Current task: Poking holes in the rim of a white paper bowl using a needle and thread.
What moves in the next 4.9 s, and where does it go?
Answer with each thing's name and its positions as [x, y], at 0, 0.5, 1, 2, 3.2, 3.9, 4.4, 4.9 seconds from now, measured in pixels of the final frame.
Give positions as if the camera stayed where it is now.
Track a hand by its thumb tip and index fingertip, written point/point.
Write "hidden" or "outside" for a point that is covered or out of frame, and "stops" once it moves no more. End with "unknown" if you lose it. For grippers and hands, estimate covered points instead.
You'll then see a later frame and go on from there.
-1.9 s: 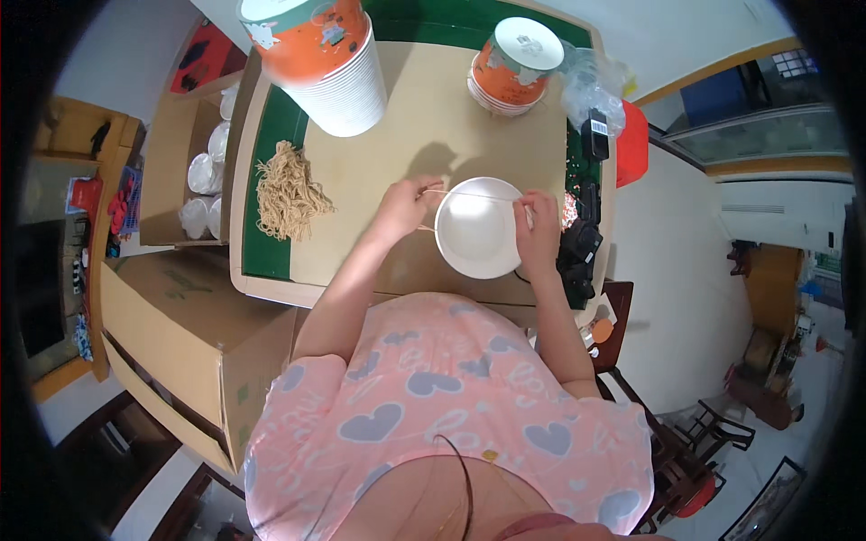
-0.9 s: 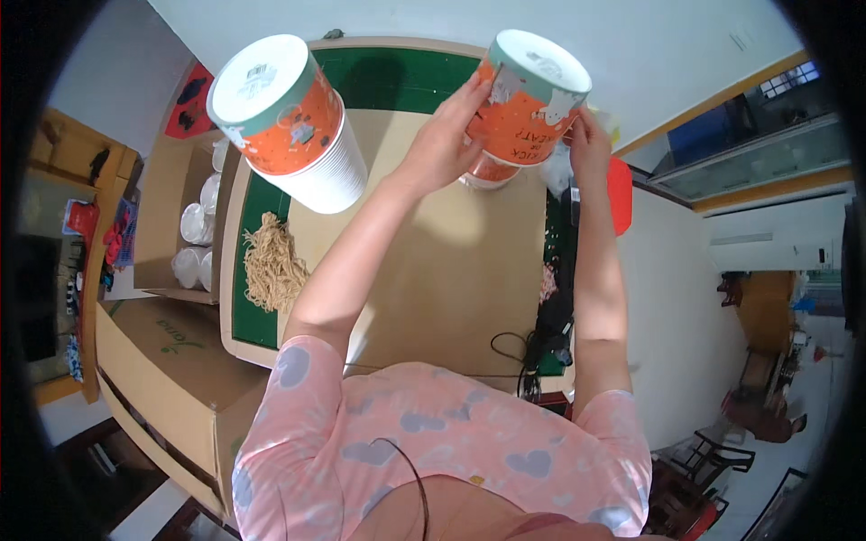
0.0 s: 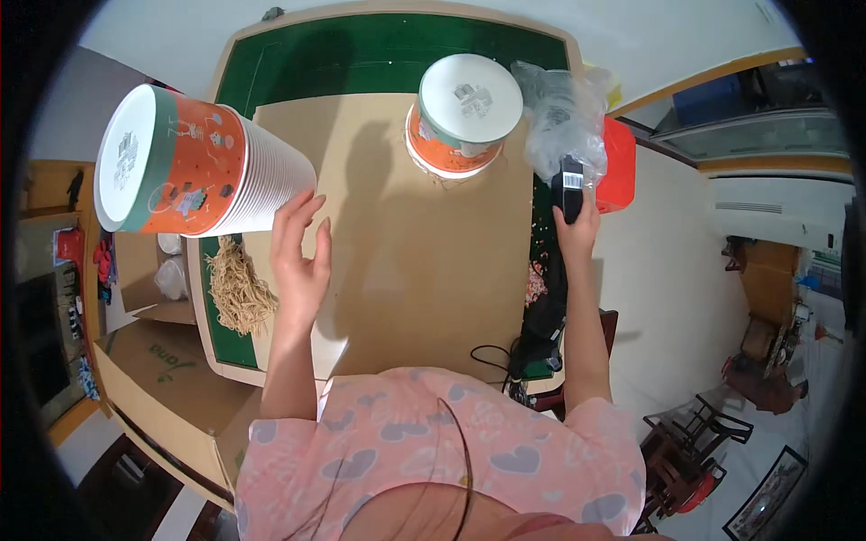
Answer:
orange paper bucket with white interior: [169, 160] [169, 158] [136, 137] [442, 282] [419, 289] stops
piece of tan twine: hidden hidden hidden hidden [279, 328] [388, 377] [407, 372] [418, 378]
left hand: [324, 223]/[322, 196] [144, 210]/[123, 195] [79, 197]/[77, 188] [325, 297]/[324, 294] [286, 324]/[289, 328] [354, 375]/[350, 372] [403, 367]/[410, 366] [400, 385]/[406, 378]
right hand: [563, 208]/[587, 188] [560, 204]/[593, 178] [607, 268]/[621, 253] [484, 296]/[489, 272] [432, 351]/[427, 340] [424, 360]/[413, 372] [408, 386]/[412, 380] [431, 384]/[433, 384]

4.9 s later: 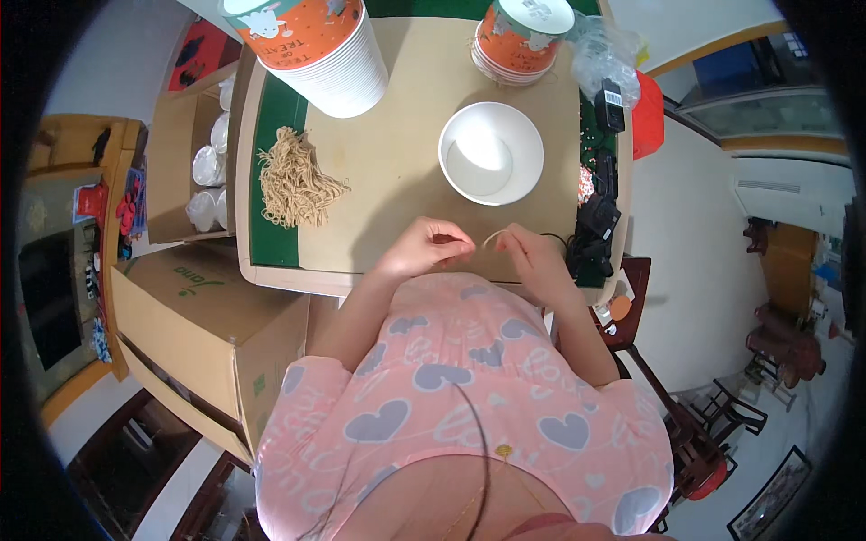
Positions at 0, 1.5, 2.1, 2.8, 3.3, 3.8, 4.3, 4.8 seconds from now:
orange paper bucket with white interior: [491, 153] [491, 153] [491, 153] [462, 162] [457, 152] [458, 148] [455, 161] [456, 164]
piece of tan twine: [490, 238] [479, 239] [493, 229] [486, 170] [485, 181] [493, 171] [506, 174] [505, 178]
left hand: [468, 250]/[474, 245] [476, 239]/[469, 242] [485, 231]/[483, 231] [460, 167]/[463, 159] [474, 169]/[477, 163] [484, 174]/[492, 160] [494, 176]/[502, 169] [499, 179]/[498, 178]
right hand: [505, 241]/[503, 248] [485, 241]/[488, 240] [500, 232]/[504, 231] [492, 177]/[494, 172] [496, 187]/[497, 182] [499, 174]/[506, 173] [510, 177]/[511, 174] [518, 184]/[523, 162]

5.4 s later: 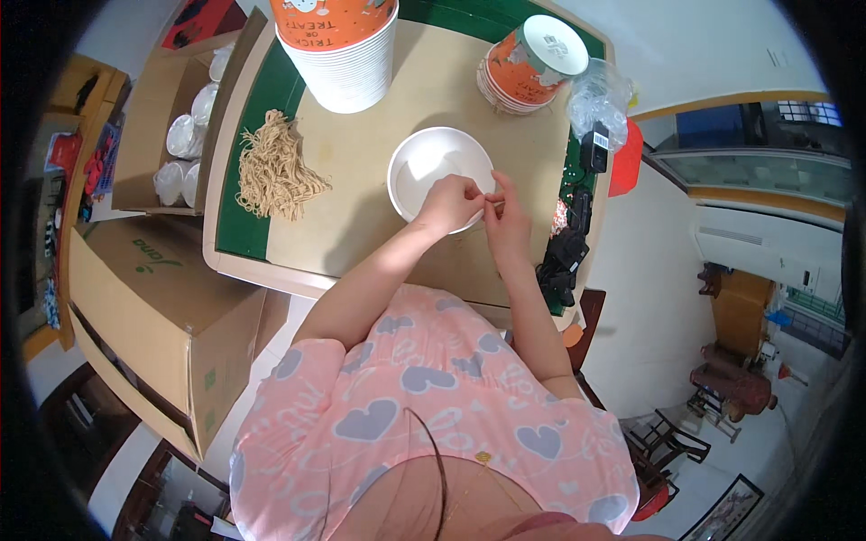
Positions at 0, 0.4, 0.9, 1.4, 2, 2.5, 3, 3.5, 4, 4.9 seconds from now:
left hand: [482, 202]/[477, 202] [478, 185]/[481, 192] [484, 188]/[484, 201] [487, 200]/[481, 205] [484, 216]/[483, 209] [482, 208]/[481, 203] [481, 205]/[477, 202] [482, 205]/[479, 200] [460, 195]/[461, 194] [464, 203]/[464, 198]
right hand: [488, 205]/[496, 176] [489, 202]/[493, 193] [500, 199]/[501, 197] [488, 209]/[490, 206] [497, 206]/[493, 203] [492, 208]/[488, 203] [492, 205]/[488, 203] [489, 203]/[484, 203] stops

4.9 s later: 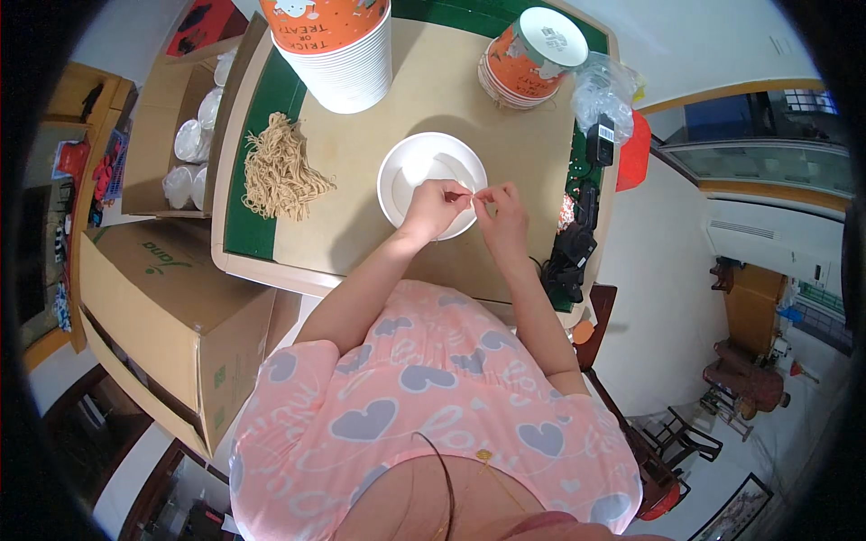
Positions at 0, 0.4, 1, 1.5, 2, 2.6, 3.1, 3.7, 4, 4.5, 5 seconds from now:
orange paper bucket with white interior: [432, 185] [434, 188] [434, 189] [438, 189] [441, 184] [442, 185] [478, 198] [493, 178] stops
piece of tan twine: [472, 195] [472, 196] [467, 195] [466, 197] [474, 198] [493, 212] [485, 171] [460, 198] [438, 159] [469, 179] [491, 198]
left hand: [467, 200]/[467, 194] [466, 199]/[465, 195] [464, 194]/[461, 198] [459, 187]/[452, 188] [468, 203]/[466, 203] [481, 219]/[481, 225] [405, 207]/[421, 194] [448, 128]/[466, 126] [427, 139]/[444, 138] [450, 229]/[463, 229] [470, 229]/[485, 216]
right hand: [477, 201]/[482, 198] [478, 203]/[483, 199] [473, 201]/[477, 198] [475, 203]/[478, 199] [480, 204]/[482, 199] [490, 214]/[490, 210] [515, 165]/[512, 160] [462, 246]/[448, 239] [504, 268]/[491, 265] [474, 242]/[458, 241] [498, 245]/[485, 242]

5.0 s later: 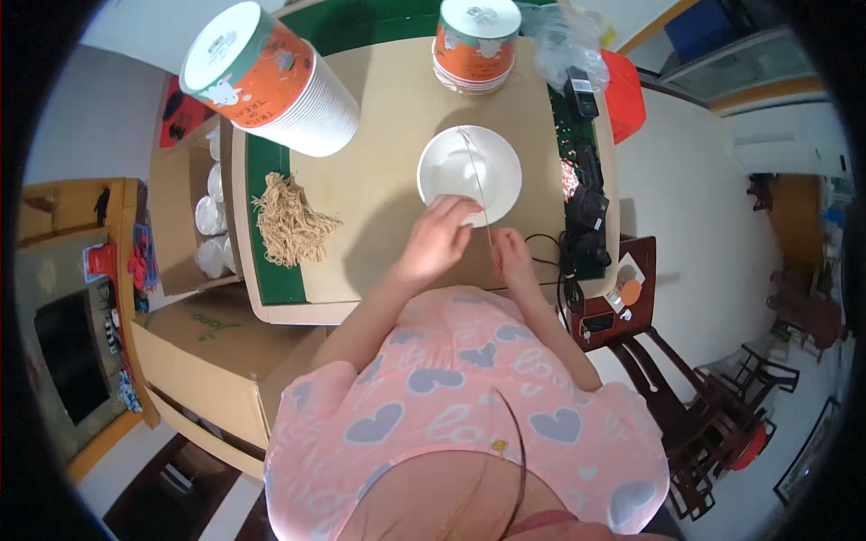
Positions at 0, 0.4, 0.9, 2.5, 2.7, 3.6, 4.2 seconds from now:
orange paper bucket with white interior: [470, 176] [452, 153] [442, 149] [448, 161] [448, 161] [446, 160] [441, 171]
piece of tan twine: [480, 189] [496, 199] [433, 153] [454, 182] [454, 187] [435, 167] [432, 175]
left hand: [462, 226]/[470, 210] [464, 188]/[463, 182] [450, 182]/[448, 174] [473, 204]/[461, 220] [467, 204]/[460, 206] [459, 202]/[473, 180] [470, 203]/[479, 194]
right hand: [501, 232]/[489, 233] [524, 224]/[510, 208] [472, 172]/[471, 171] [476, 219]/[475, 221] [480, 216]/[479, 216] [471, 197]/[477, 195] [478, 206]/[483, 205]

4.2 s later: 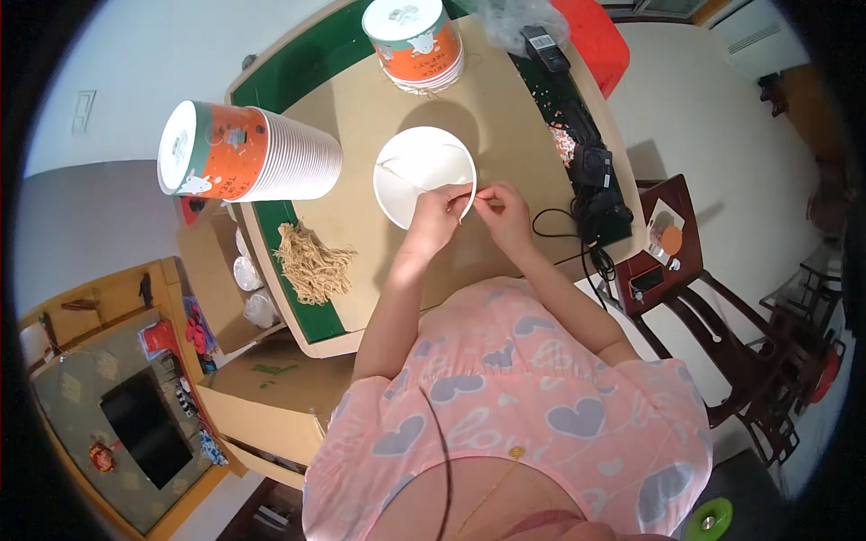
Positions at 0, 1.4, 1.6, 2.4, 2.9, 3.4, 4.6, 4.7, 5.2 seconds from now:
left hand: [463, 201]/[471, 188] [478, 204]/[467, 183] [479, 189]/[475, 185] unknown
right hand: [474, 201]/[479, 199] [474, 184]/[473, 181] [475, 179]/[470, 176] [472, 177]/[472, 171] [472, 175]/[478, 172] [476, 182]/[481, 178] [478, 196]/[467, 183] [478, 196]/[467, 185] [467, 191]/[471, 189]

